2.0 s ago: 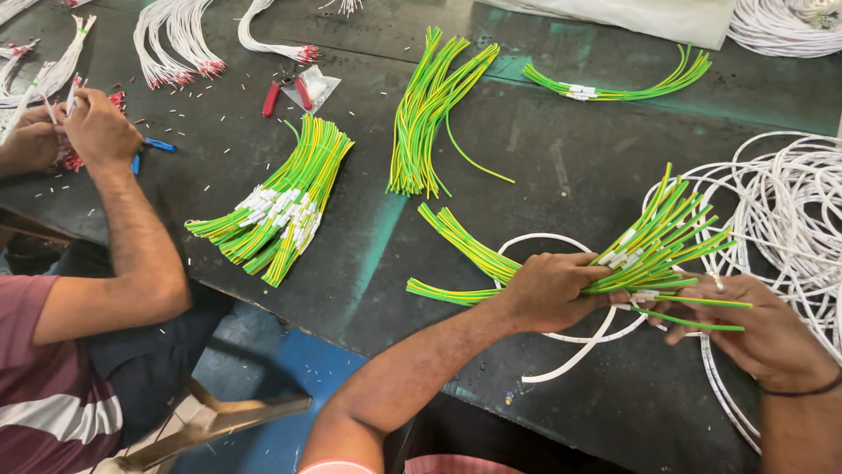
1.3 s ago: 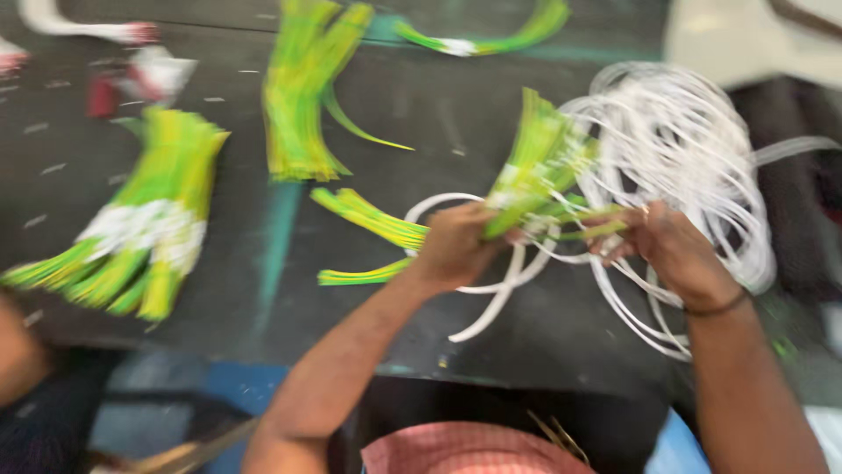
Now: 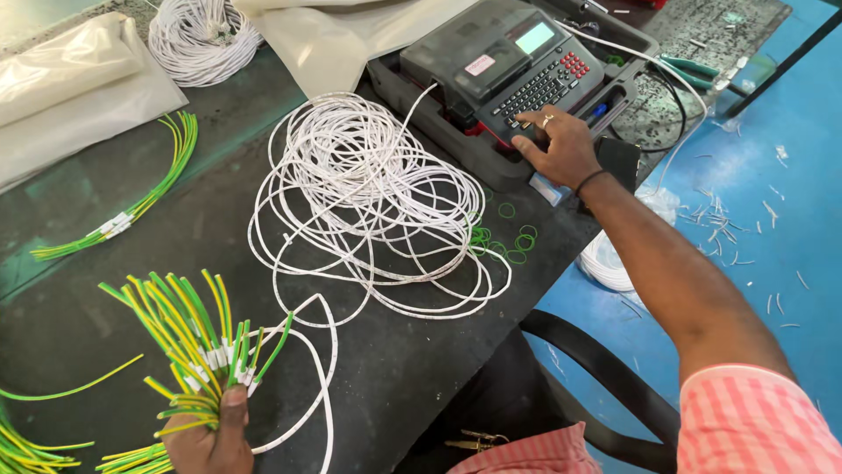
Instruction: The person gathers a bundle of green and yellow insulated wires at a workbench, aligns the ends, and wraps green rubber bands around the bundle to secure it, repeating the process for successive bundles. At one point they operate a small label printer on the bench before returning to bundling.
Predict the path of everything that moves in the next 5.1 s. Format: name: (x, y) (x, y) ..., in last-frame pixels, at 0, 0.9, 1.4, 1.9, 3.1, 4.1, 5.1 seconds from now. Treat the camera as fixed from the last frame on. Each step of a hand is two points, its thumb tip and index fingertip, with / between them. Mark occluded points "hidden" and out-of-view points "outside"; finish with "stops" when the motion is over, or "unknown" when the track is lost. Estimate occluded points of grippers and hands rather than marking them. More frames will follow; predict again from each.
bundle of green and yellow wires with white sleeves: (210, 395) (215, 398) (210, 398) (210, 396) (209, 383) (226, 378) (234, 378)
long white marker tubing: (324, 388) (324, 388) (324, 388) (324, 388) (335, 359) stops
left hand: (235, 384)/(237, 375) (235, 395)/(236, 393) (235, 389)/(239, 381) (236, 389)/(239, 381) (240, 375)/(238, 356) (250, 368)/(245, 344) (257, 370)/(255, 349)
right hand: (507, 138)/(510, 112) (566, 58)/(552, 33) (575, 59)/(557, 54) (570, 65)/(551, 63) (303, 315)/(288, 313) (308, 267)/(300, 263) (299, 296)/(288, 286)

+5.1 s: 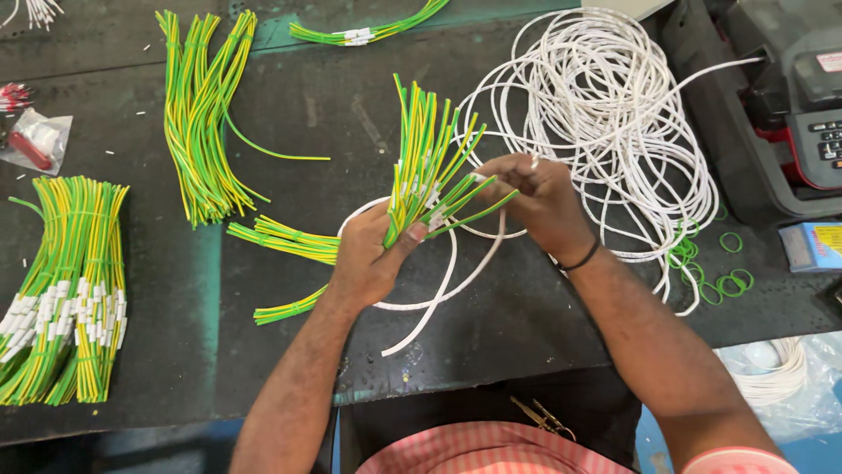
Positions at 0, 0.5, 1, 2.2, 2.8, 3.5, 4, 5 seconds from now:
bundle of green and yellow wires with white sleeves: (401, 221) (384, 214) (407, 218) (415, 214) (382, 212) (386, 217) (389, 221) (403, 225)
long white marker tubing: (479, 269) (464, 279) (464, 279) (466, 274) (468, 278) (468, 273) (457, 282) (457, 283)
left hand: (425, 227)/(426, 209) (404, 216)/(419, 207) (430, 225)/(432, 208) (434, 234)/(437, 197) (410, 216)/(414, 207) (415, 217)/(416, 205) (416, 221)/(420, 215) (428, 233)/(431, 230)
right hand: (485, 188)/(479, 173) (458, 233)/(450, 210) (461, 211)/(454, 209) (431, 188)/(440, 193) (464, 227)/(460, 218) (496, 170)/(487, 155) (482, 187)/(487, 179) (491, 180)/(486, 151)

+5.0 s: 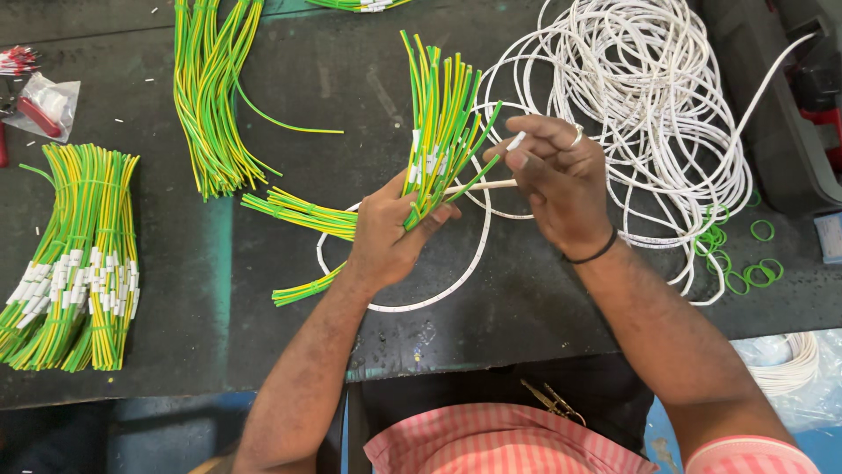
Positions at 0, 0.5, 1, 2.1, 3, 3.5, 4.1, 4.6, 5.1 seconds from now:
bundle of green and yellow wires with white sleeves: (422, 201) (423, 202) (437, 205) (416, 199) (416, 192) (432, 198) (417, 189) (438, 201) (441, 192)
long white marker tubing: (475, 263) (477, 258) (478, 257) (475, 268) (498, 252) (500, 277) (499, 283) (492, 267) (500, 293)
left hand: (448, 211)/(451, 208) (449, 212)/(452, 208) (461, 230)/(462, 206) (442, 203)/(448, 195) (438, 204)/(443, 189) (455, 209)/(461, 193) (436, 190)/(439, 198) (456, 222)/(461, 210) (459, 232)/(467, 188)
right hand: (516, 157)/(512, 126) (509, 166)/(506, 146) (503, 208)/(503, 195) (467, 153)/(474, 147) (495, 149)/(491, 140) (500, 170)/(494, 176) (499, 158)/(489, 174) (486, 147)/(486, 158) (451, 210)/(455, 195)

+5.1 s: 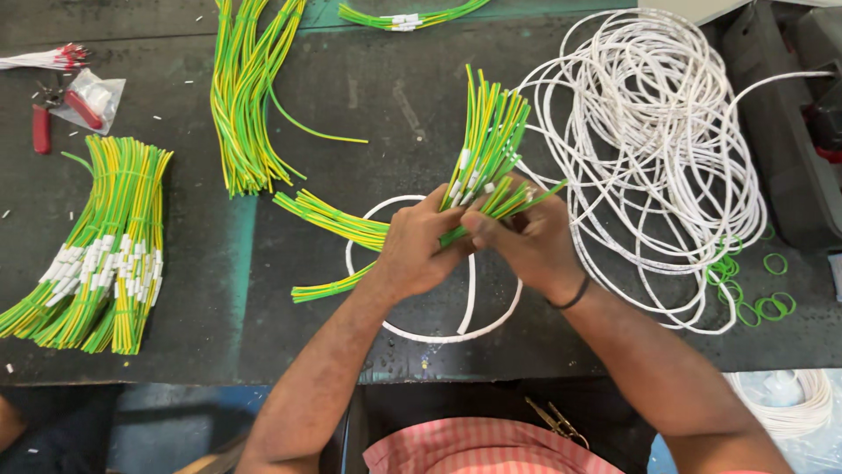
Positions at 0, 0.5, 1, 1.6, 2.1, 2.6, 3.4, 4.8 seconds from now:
bundle of green and yellow wires with white sleeves: (459, 204) (444, 201) (432, 197) (446, 201) (450, 206) (453, 203) (454, 206) (438, 198)
long white marker tubing: (512, 307) (512, 291) (531, 280) (523, 268) (522, 268) (523, 267) (527, 277) (510, 272)
left hand: (473, 244)/(485, 202) (465, 218)/(468, 197) (453, 213)/(454, 188) (463, 224)/(459, 201) (470, 232)/(464, 209) (472, 233)/(463, 213) (474, 236)/(472, 212) (464, 215)/(460, 190)
right hand: (468, 222)/(473, 209) (530, 178)/(507, 172) (556, 165)/(547, 159) (547, 161)/(555, 154) (570, 159)/(563, 151) (577, 166)/(572, 155) (547, 184)/(547, 184) (527, 184)/(514, 164)

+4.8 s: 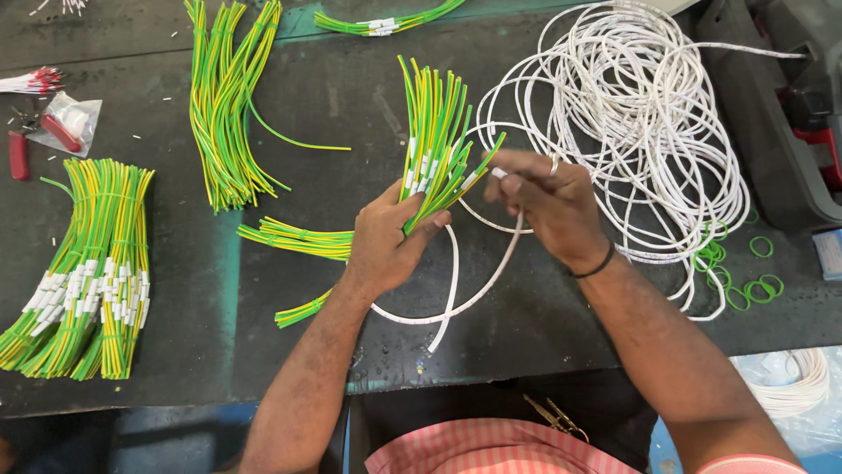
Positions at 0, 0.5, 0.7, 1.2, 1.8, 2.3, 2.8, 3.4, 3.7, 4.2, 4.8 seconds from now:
bundle of green and yellow wires with white sleeves: (421, 203) (428, 204) (431, 206) (435, 207) (433, 208) (441, 213) (446, 217) (444, 213) (442, 211) (433, 212) (441, 218)
long white marker tubing: (497, 273) (505, 270) (505, 267) (511, 281) (479, 271) (491, 259) (495, 258) (515, 270) (493, 262) stops
left hand: (448, 218)/(443, 193) (452, 223)/(449, 193) (453, 226)/(451, 199) (457, 229)/(456, 205) (449, 222)/(454, 211) (458, 237)/(462, 224) (464, 242)/(466, 220) (459, 231)/(461, 211) (460, 228)/(461, 209) (456, 228)/(459, 209) (461, 236)/(465, 220)
right hand: (509, 183)/(495, 164) (499, 184)/(501, 172) (506, 184)/(504, 172) (481, 210)/(476, 198) (512, 174)/(494, 158) (507, 177)/(506, 166) (516, 177)/(513, 169) (503, 205)/(490, 209) (536, 162)/(505, 166) (537, 146)/(535, 137) (507, 189)/(509, 175)

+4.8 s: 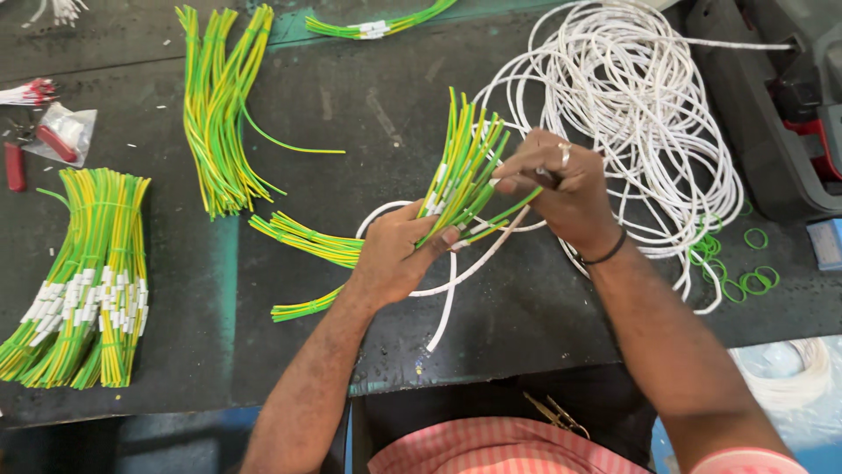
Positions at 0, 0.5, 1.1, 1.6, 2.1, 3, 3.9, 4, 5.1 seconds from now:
right hand: (501, 187)/(503, 174) (503, 190)/(506, 176) (473, 239)/(468, 219) (551, 148)/(533, 118) (531, 171)/(532, 157) (513, 189)/(510, 182) (494, 216)/(505, 200) (494, 219)/(498, 207) (531, 161)/(513, 133)

